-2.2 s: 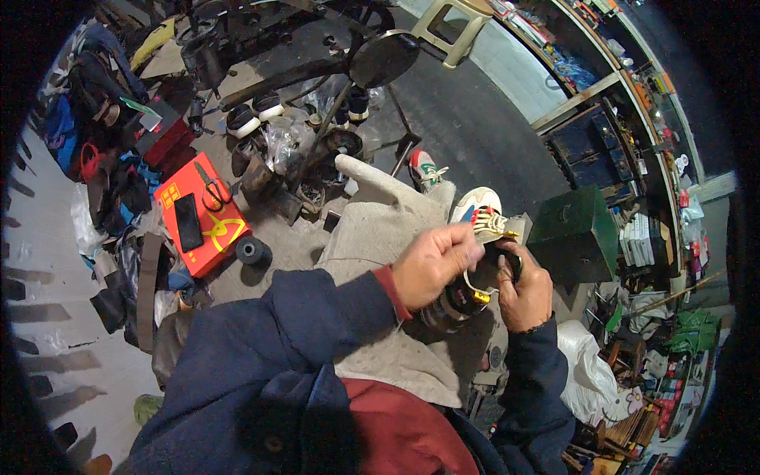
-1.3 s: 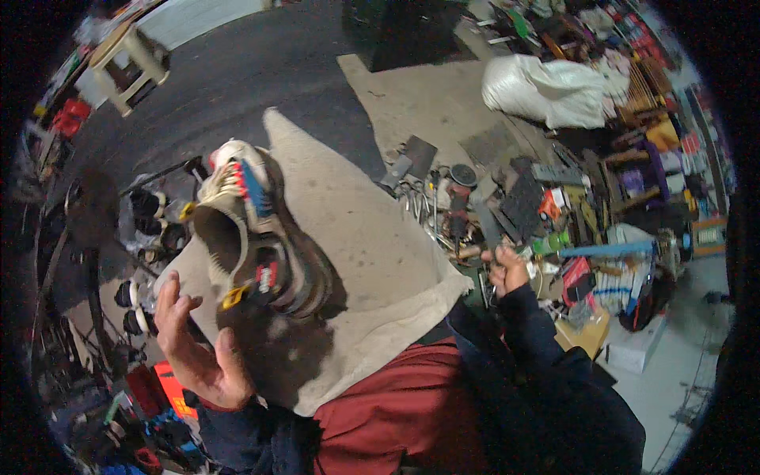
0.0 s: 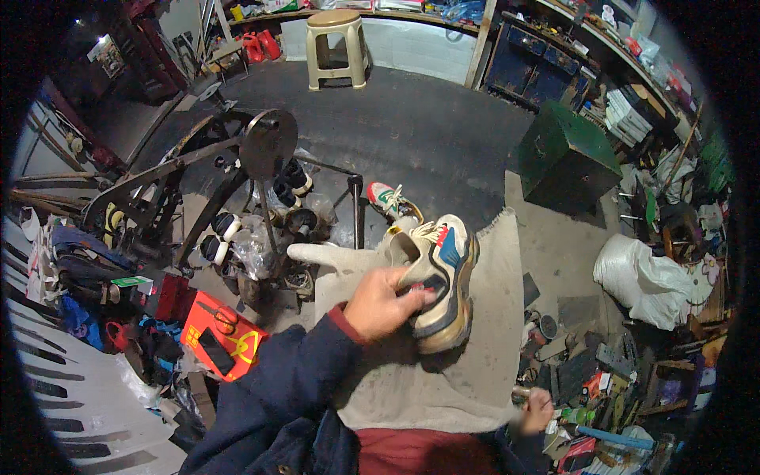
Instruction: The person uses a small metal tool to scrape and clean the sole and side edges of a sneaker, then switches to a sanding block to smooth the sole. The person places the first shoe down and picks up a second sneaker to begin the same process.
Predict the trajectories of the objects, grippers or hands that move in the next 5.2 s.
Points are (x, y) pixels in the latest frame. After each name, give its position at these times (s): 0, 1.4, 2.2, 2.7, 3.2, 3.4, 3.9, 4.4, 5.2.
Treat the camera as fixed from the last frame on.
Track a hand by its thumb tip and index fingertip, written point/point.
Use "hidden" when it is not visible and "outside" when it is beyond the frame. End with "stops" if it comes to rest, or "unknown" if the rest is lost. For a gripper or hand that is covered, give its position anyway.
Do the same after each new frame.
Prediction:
white sneaker with blue, black and yellow trim: (439, 280) (443, 200) stops
cream sneaker with red and green trim: (393, 203) (394, 210) (380, 220) (379, 214) (425, 143) (437, 184) (430, 276) (436, 270) (439, 263)
small metal scraping tool: (521, 394) hidden hidden hidden (533, 366) (533, 352) (478, 329) (478, 322) (494, 328)
left hand: (432, 294)/(434, 283) (420, 247)/(407, 240) (382, 222)/(381, 224) (384, 221)/(383, 219) (416, 161)/(423, 144) (423, 211)/(430, 181) (415, 314)/(422, 275) (423, 308)/(427, 278) (407, 292)/(421, 275)
right hand: (534, 393)/(531, 395) (518, 416)/(515, 425) (525, 420)/(522, 434) (524, 407)/(524, 418) (525, 361)/(523, 361) (525, 344)/(518, 342) (462, 338)/(466, 302) (463, 329)/(462, 303) (448, 346)/(477, 305)

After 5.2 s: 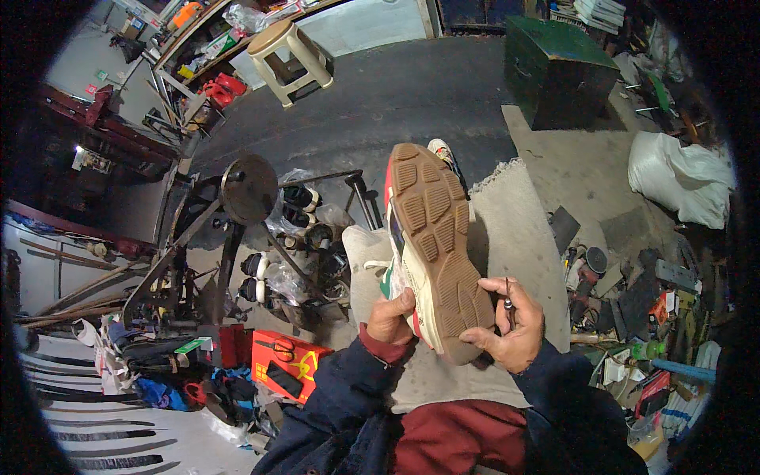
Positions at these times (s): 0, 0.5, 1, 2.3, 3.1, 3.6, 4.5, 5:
cream sneaker with red and green trim: (430, 252) (439, 257) (457, 261) (445, 259) (405, 262) (399, 262) (421, 263) (299, 234)
small metal scraping tool: (508, 304) (508, 302) (531, 273) (531, 271) hidden hidden hidden hidden
left hand: (408, 290)/(425, 263) (412, 286)/(429, 260) (449, 309)/(445, 256) (431, 309)/(433, 293) (375, 290)/(382, 271) (368, 288)/(377, 272) (393, 297)/(400, 277) (295, 278)/(301, 257)
right hand: (459, 336)/(484, 283) (462, 334)/(489, 291) (495, 287)/(509, 259) (512, 258)/(502, 247) (544, 395)/(554, 379) (548, 389)/(556, 380) (549, 394)/(558, 395) (582, 337)/(586, 337)

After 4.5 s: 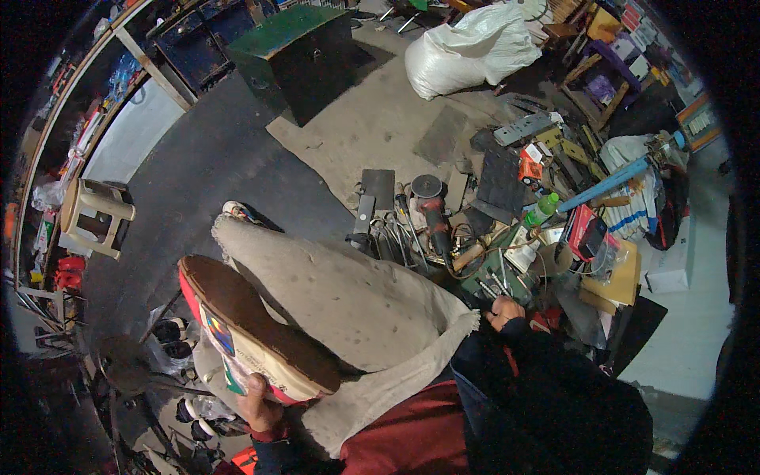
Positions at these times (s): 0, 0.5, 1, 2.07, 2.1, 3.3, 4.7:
cream sneaker with red and green trim: (252, 335) (158, 382) (175, 414) (166, 386) (167, 386) (176, 404) (177, 406)
dark gray sanding block: hidden (466, 244) (382, 237) (382, 208) (381, 207) (368, 197) (355, 213)
flat light gray metal bar: (365, 215) (365, 215) (365, 215) (370, 226) (369, 226) (362, 206) (361, 193)
left hand: (249, 379)/(250, 356) (180, 416)/(176, 395) (175, 442)/(175, 424) (163, 427)/(145, 415) (160, 422)/(142, 410) (173, 437)/(165, 432) (179, 437)/(172, 430)
right hand: (487, 316)/(496, 309) (465, 259)/(470, 254) (378, 248)/(386, 235) (373, 219)/(390, 212) (372, 220)/(390, 211) (362, 209)/(370, 200) (363, 227)/(363, 209)

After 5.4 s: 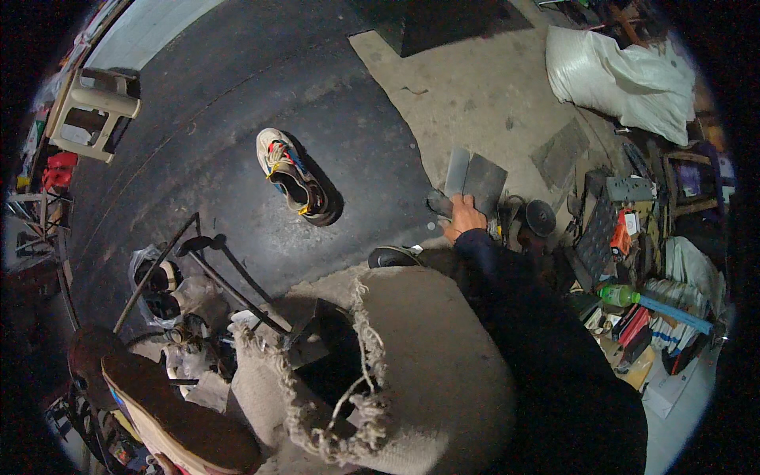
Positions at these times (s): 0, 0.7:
left hand: (181, 471)/(163, 450) (183, 463)/(179, 455)

